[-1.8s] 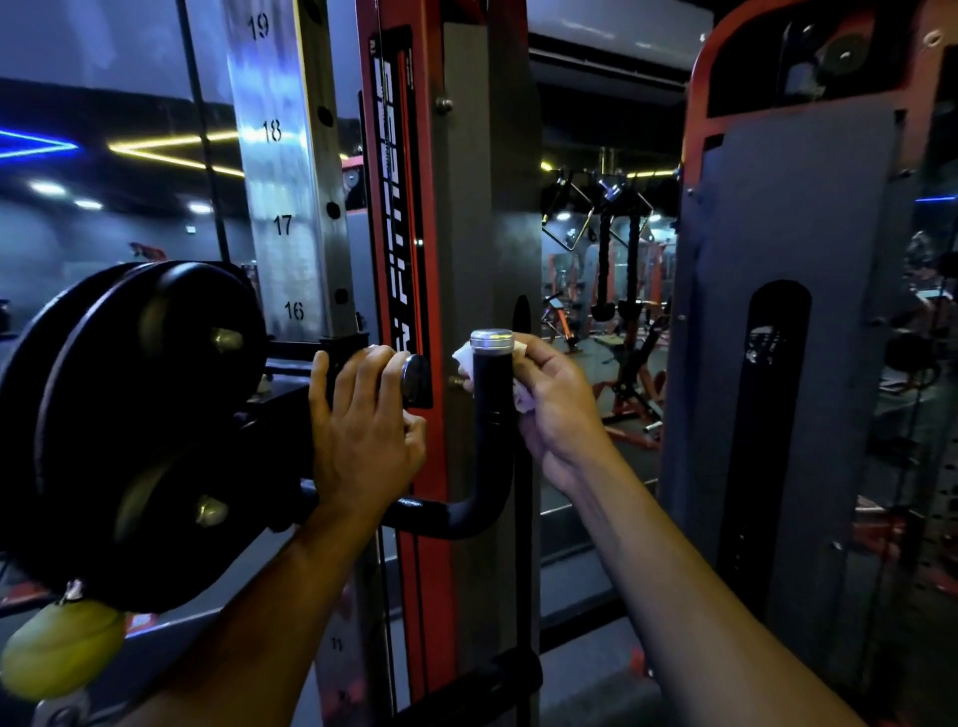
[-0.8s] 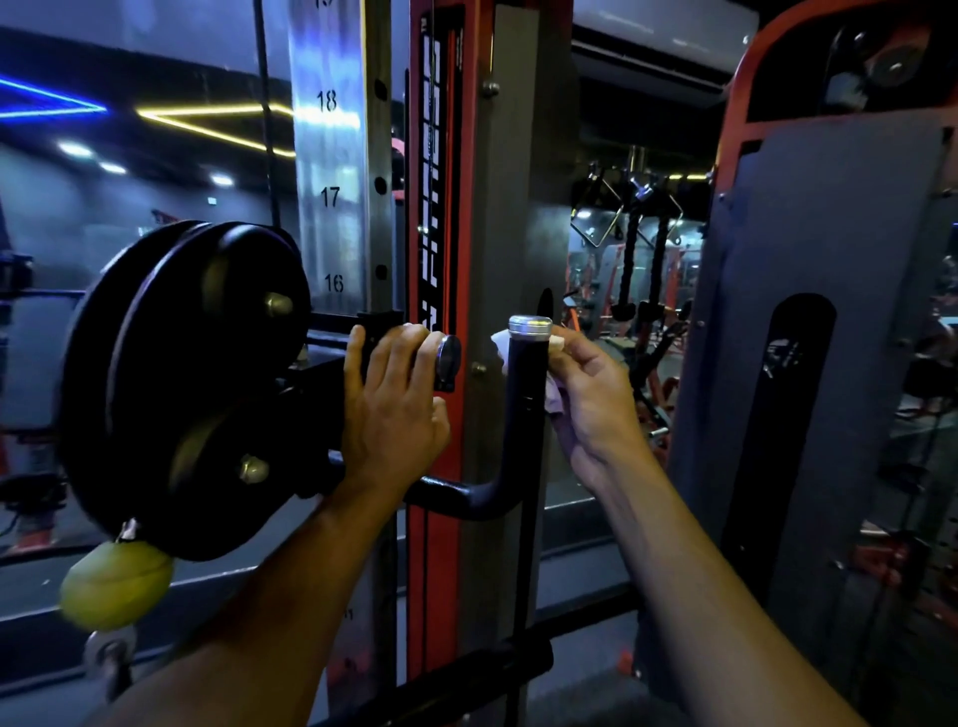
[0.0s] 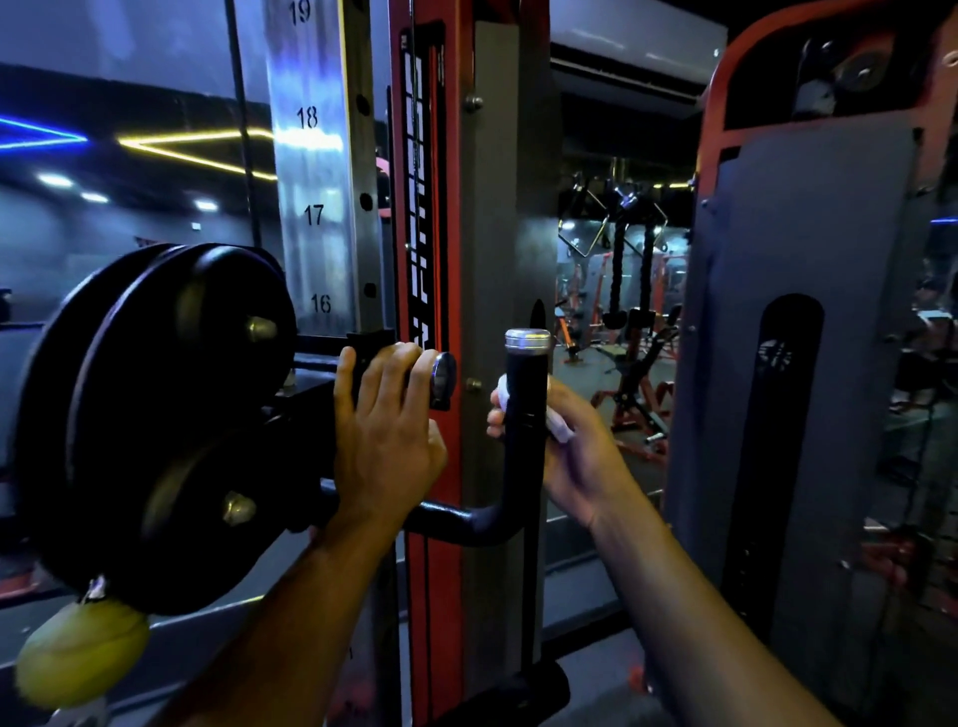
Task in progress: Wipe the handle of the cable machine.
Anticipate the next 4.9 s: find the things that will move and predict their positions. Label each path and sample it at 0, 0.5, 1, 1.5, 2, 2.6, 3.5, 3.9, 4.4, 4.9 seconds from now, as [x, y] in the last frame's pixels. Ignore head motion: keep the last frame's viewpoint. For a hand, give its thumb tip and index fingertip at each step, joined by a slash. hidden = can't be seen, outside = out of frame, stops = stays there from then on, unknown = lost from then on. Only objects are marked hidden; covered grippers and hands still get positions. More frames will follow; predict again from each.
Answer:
white wipe: [551, 418] [552, 413] [555, 459] [509, 549] [464, 501] [485, 547] [451, 501] [509, 530] [548, 429] [561, 422]
left hand: [407, 423]/[420, 353] [402, 420]/[420, 356] [395, 407]/[419, 352] [397, 407]/[424, 355] [384, 435]/[419, 358] [387, 446]/[412, 346] [396, 424]/[406, 353] [401, 415]/[399, 351] stops
right hand: [530, 391]/[498, 395] [534, 406]/[512, 402] [531, 446]/[514, 447] [493, 517]/[478, 509] [463, 500]/[441, 494] [485, 511]/[462, 504] [462, 487]/[439, 490] [496, 501]/[480, 499] [548, 464]/[539, 406] [564, 423]/[563, 403]

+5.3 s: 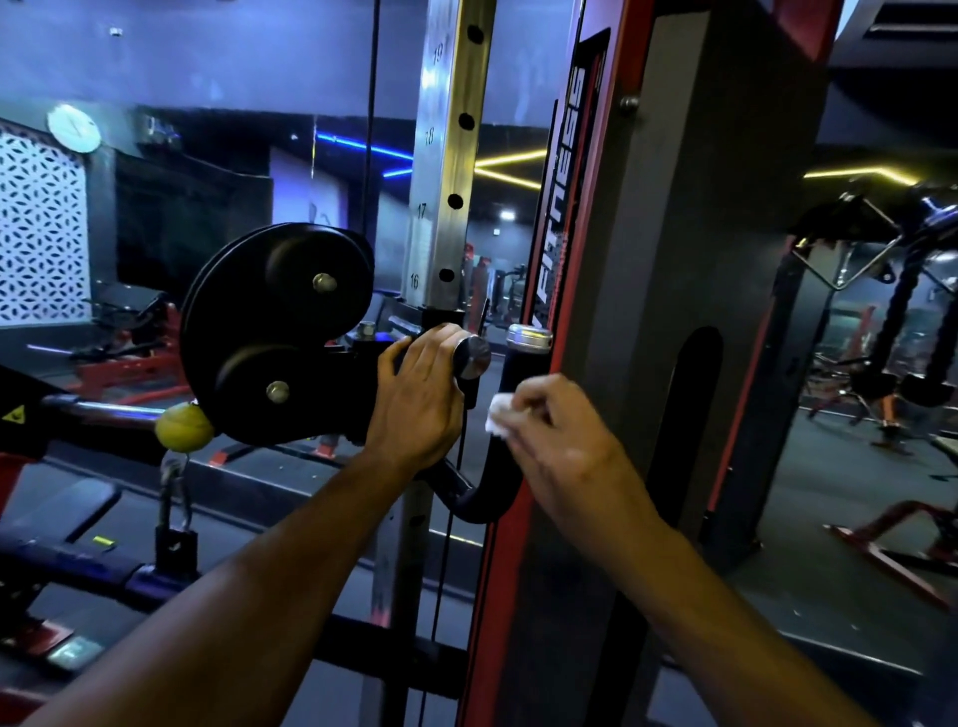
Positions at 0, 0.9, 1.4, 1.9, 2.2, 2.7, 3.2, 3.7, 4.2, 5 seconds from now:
white wipe: [500, 414] [477, 379] [462, 423] [466, 488] [459, 488] [442, 490] [413, 465] [429, 459] [410, 459] [456, 515]
left hand: [448, 388]/[464, 335] [464, 364]/[464, 327] [463, 365]/[466, 340] [462, 368]/[463, 345] [458, 358]/[466, 345] [419, 370]/[458, 320] [389, 387]/[421, 317] [392, 394]/[419, 326] [392, 395]/[418, 330] [374, 393]/[412, 330]
right hand: [500, 424]/[505, 409] [478, 369]/[490, 373] [470, 415]/[484, 415] [468, 516]/[473, 507] [459, 522]/[457, 511] [469, 530]/[444, 516] [432, 461]/[419, 456] [438, 461]/[433, 460] [427, 462]/[407, 466] [469, 502]/[462, 509]

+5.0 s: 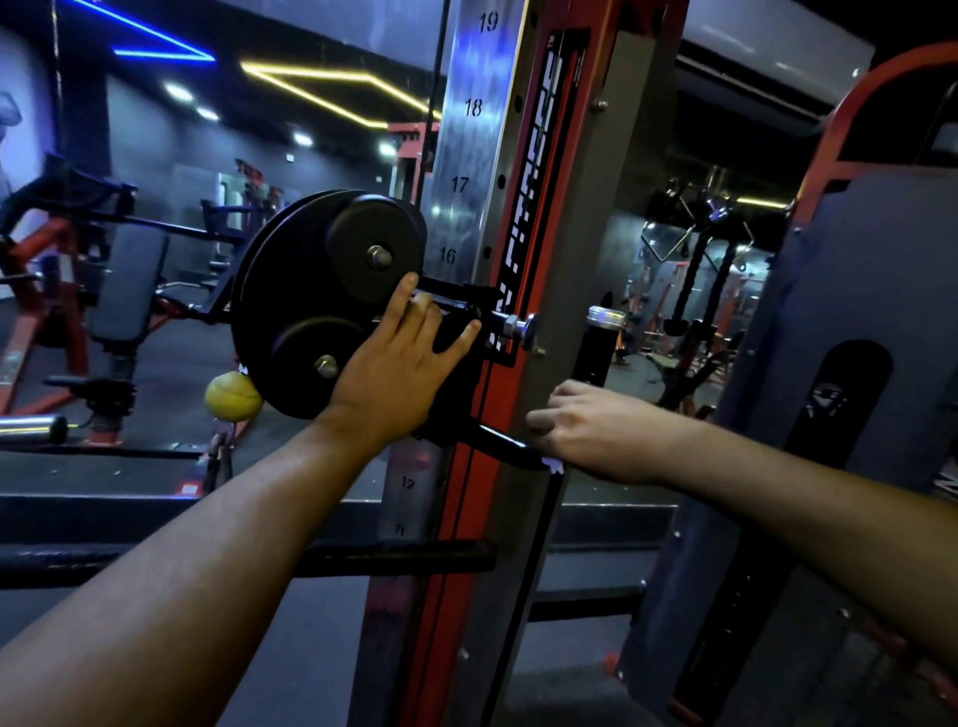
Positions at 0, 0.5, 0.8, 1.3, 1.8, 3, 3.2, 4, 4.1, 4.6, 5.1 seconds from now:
white wipe: [552, 465] [465, 416] [525, 457] [562, 408] [538, 472] [489, 464] [504, 470] [505, 478] [508, 477] [595, 422] [590, 389]
left hand: [436, 371]/[476, 308] [429, 382]/[473, 314] [432, 385]/[473, 314] [424, 379]/[464, 313] [426, 377]/[467, 312] [427, 364]/[461, 313] stops
right hand: [562, 452]/[558, 459] [486, 416]/[475, 413] [539, 442]/[532, 446] [583, 416]/[575, 426] [531, 477]/[527, 474] [495, 464]/[494, 453] [504, 482]/[509, 463] [505, 463]/[497, 454] [509, 464]/[501, 453] [598, 430]/[602, 415] [600, 398]/[606, 380]

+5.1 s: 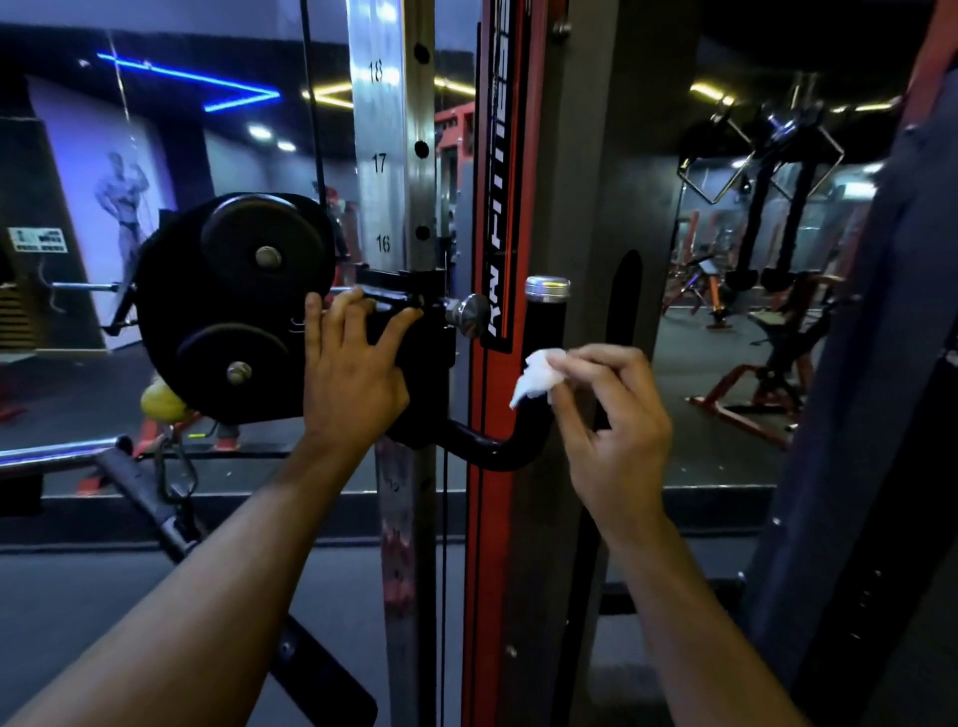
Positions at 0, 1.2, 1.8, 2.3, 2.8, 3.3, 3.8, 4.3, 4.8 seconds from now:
white wipe: [536, 376] [501, 296] [284, 680] outside outside outside outside [285, 656] [345, 662]
black straight bar handle: [187, 547] [187, 547] [187, 547] [187, 547] [179, 564] [225, 600] [238, 619] [228, 629] [260, 639]
left hand: [381, 364]/[399, 306] [388, 384]/[407, 311] [184, 629]/[243, 558] [164, 623]/[159, 586] [164, 498]/[175, 512] [215, 534]/[198, 539] [218, 560]/[201, 561] [217, 566]/[206, 573] [237, 576]/[239, 586]
right hand: [548, 386]/[554, 364] [498, 286]/[498, 286] [299, 662]/[282, 663] outside outside outside/[227, 721] outside [284, 667]/[276, 655] [323, 683]/[301, 675]

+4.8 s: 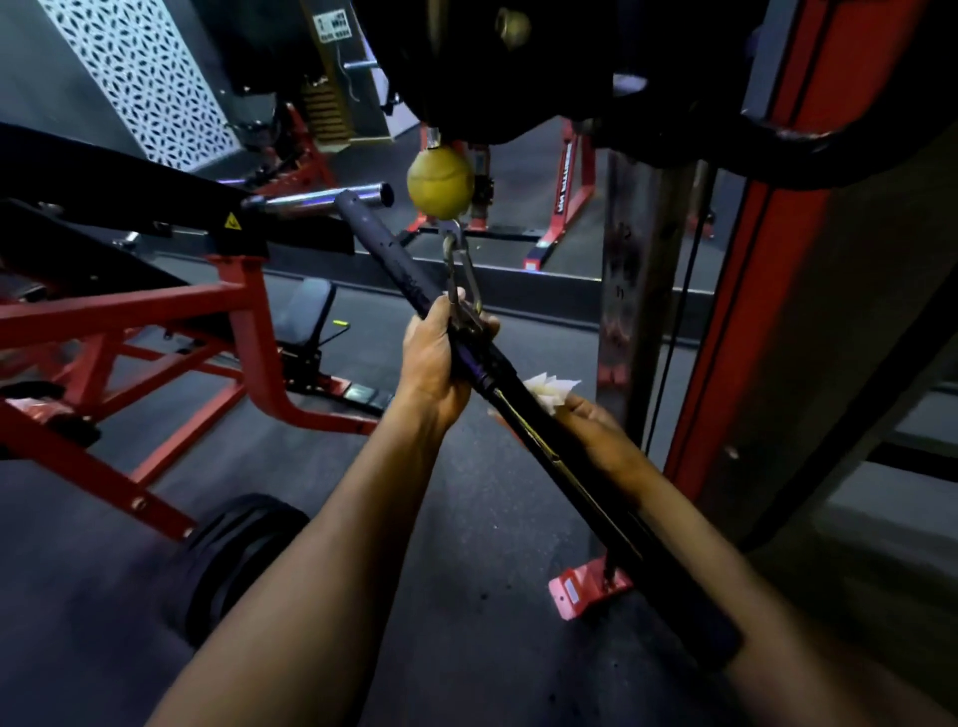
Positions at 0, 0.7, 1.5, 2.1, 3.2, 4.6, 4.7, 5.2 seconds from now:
white wipe: [548, 393] [537, 420] [489, 414] [490, 462] [506, 473] [645, 453] [676, 466] [653, 447]
black straight bar handle: [477, 355] [471, 354] [469, 358] [479, 359] [458, 350] [490, 377] stops
left hand: [458, 297]/[458, 304] [459, 293]/[461, 298] [437, 303]/[428, 318] [440, 302]/[431, 312] [414, 288]/[411, 305] [596, 431]/[577, 409] [591, 430]/[568, 417] [587, 431]/[563, 411]
right hand: [524, 400]/[510, 393] [543, 413]/[525, 402] [499, 405]/[486, 398] [499, 450]/[482, 450] [508, 483]/[515, 434] [656, 481]/[656, 426] [682, 498]/[676, 442] [630, 488]/[627, 404]

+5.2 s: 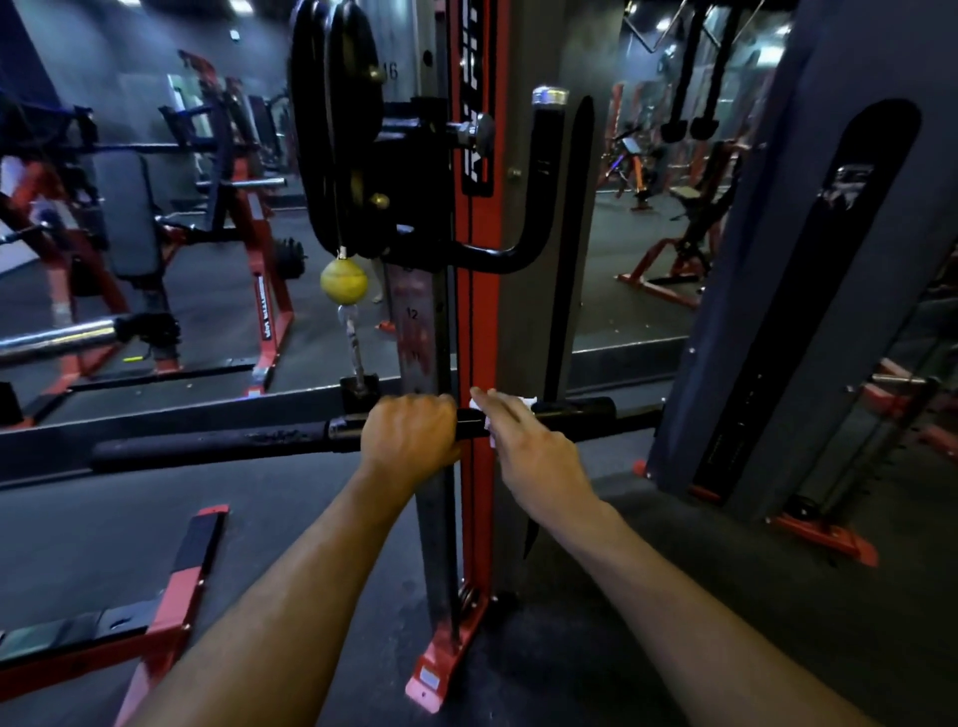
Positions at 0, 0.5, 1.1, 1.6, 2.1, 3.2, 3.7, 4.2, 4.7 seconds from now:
white wipe: [501, 408] [547, 401] [478, 407] [526, 407] [576, 407] [535, 407] [615, 381] [588, 408] [572, 428]
black straight bar handle: [361, 432] [359, 427] [351, 427] [340, 425] [358, 413] stops
left hand: [456, 427]/[436, 422] [444, 433]/[428, 432] [430, 441]/[419, 433] [431, 435]/[413, 427] [427, 434]/[422, 418] [443, 407]/[426, 411] [444, 409]/[429, 412] [443, 417]/[422, 417] [439, 416]/[425, 420]
right hand: [499, 439]/[480, 390] [602, 453]/[550, 391] [488, 432]/[471, 399] [490, 415]/[470, 400] [588, 407]/[567, 400] [554, 415]/[526, 401] [623, 388]/[615, 377] [598, 404]/[584, 408] [590, 436]/[565, 440]

